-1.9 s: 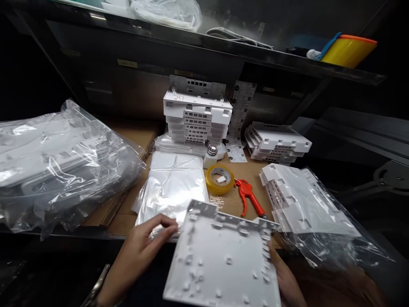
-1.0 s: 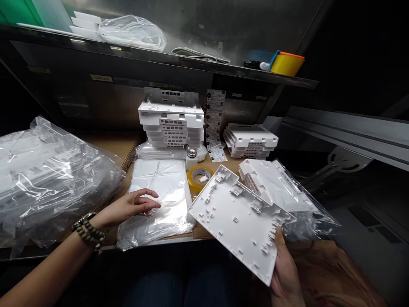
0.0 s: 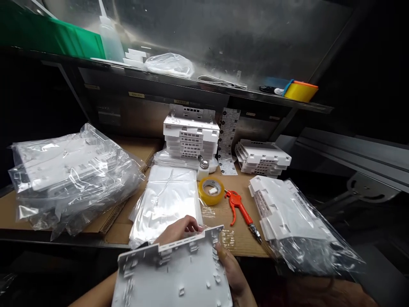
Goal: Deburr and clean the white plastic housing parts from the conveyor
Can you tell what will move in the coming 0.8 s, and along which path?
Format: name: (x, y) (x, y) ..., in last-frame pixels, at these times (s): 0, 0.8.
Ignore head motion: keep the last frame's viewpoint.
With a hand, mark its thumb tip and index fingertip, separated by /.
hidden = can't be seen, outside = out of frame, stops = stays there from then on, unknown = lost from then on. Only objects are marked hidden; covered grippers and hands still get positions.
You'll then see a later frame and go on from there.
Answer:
white plastic housing cover: (174, 275) (177, 293)
right hand: (218, 242)/(201, 238) (220, 255)/(203, 250)

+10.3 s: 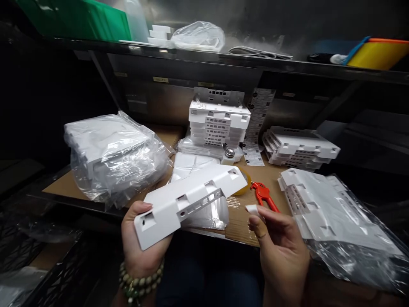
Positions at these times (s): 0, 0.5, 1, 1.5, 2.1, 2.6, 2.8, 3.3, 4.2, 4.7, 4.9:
white plastic housing cover: (190, 203) (198, 201) (199, 201) (204, 199) (213, 207) (205, 212) (210, 211) (213, 209) (192, 201) (193, 205) (193, 204)
small white cleaning sponge: (252, 208) (217, 222) (228, 221) (249, 216) (280, 208) (277, 208) (274, 205) (281, 204) (232, 150) stops
left hand: (155, 204)/(161, 182) (166, 199)/(169, 179) (164, 198)/(173, 184) (162, 187)/(175, 181) (141, 194)/(174, 186) unknown
right hand: (250, 218)/(259, 213) (219, 229)/(217, 220) (227, 226)/(227, 218) (245, 222)/(249, 215) (277, 206)/(272, 201) (277, 208)/(268, 200) (276, 208)/(268, 202) (287, 205)/(277, 203) (233, 148)/(233, 149) (232, 150)/(231, 152) (229, 152)/(227, 154)

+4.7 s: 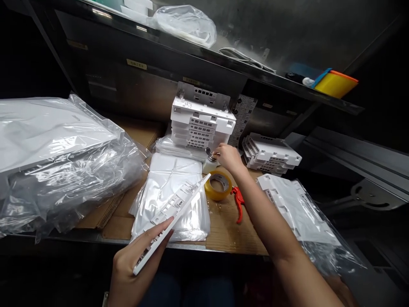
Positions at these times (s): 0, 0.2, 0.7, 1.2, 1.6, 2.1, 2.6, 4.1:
white plastic housing cover: (173, 220) (173, 219) (175, 216) (176, 219) (172, 221) (174, 218) (163, 220) (187, 210)
small white cleaning sponge: (214, 154) (215, 155) (178, 219) (198, 193) (197, 192) (218, 181) (235, 172) hidden
left hand: (168, 242)/(171, 225) (168, 240)/(170, 223) (168, 241)/(173, 223) (169, 241)/(174, 224) (168, 241)/(171, 226) (163, 242)/(170, 225) (159, 235)/(158, 225) (169, 196)/(184, 186)
right hand: (216, 154)/(214, 156) (214, 158)/(212, 160) (181, 226)/(174, 226) (201, 199)/(196, 200) (199, 198)/(194, 200) (165, 251)/(156, 252) (234, 171)/(233, 171) (181, 289)/(175, 282)

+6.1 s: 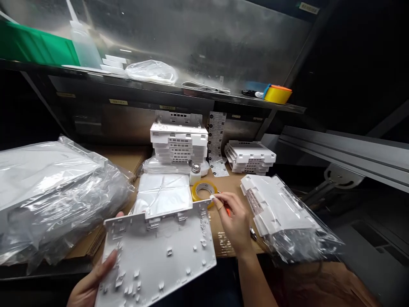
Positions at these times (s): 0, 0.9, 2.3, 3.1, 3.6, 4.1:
white plastic housing cover: (160, 254) (169, 263) outside outside outside (156, 287)
red air blow gun: (228, 206) (228, 206) (186, 295) outside (233, 213) (229, 205)
small white cleaning sponge: (212, 197) (157, 212) hidden hidden hidden hidden
left hand: (124, 254)/(127, 225) (169, 238)/(157, 213) outside outside unknown
right hand: (220, 202)/(216, 199) (171, 212)/(162, 209) outside outside (226, 216)/(230, 210) (219, 246)/(203, 245)

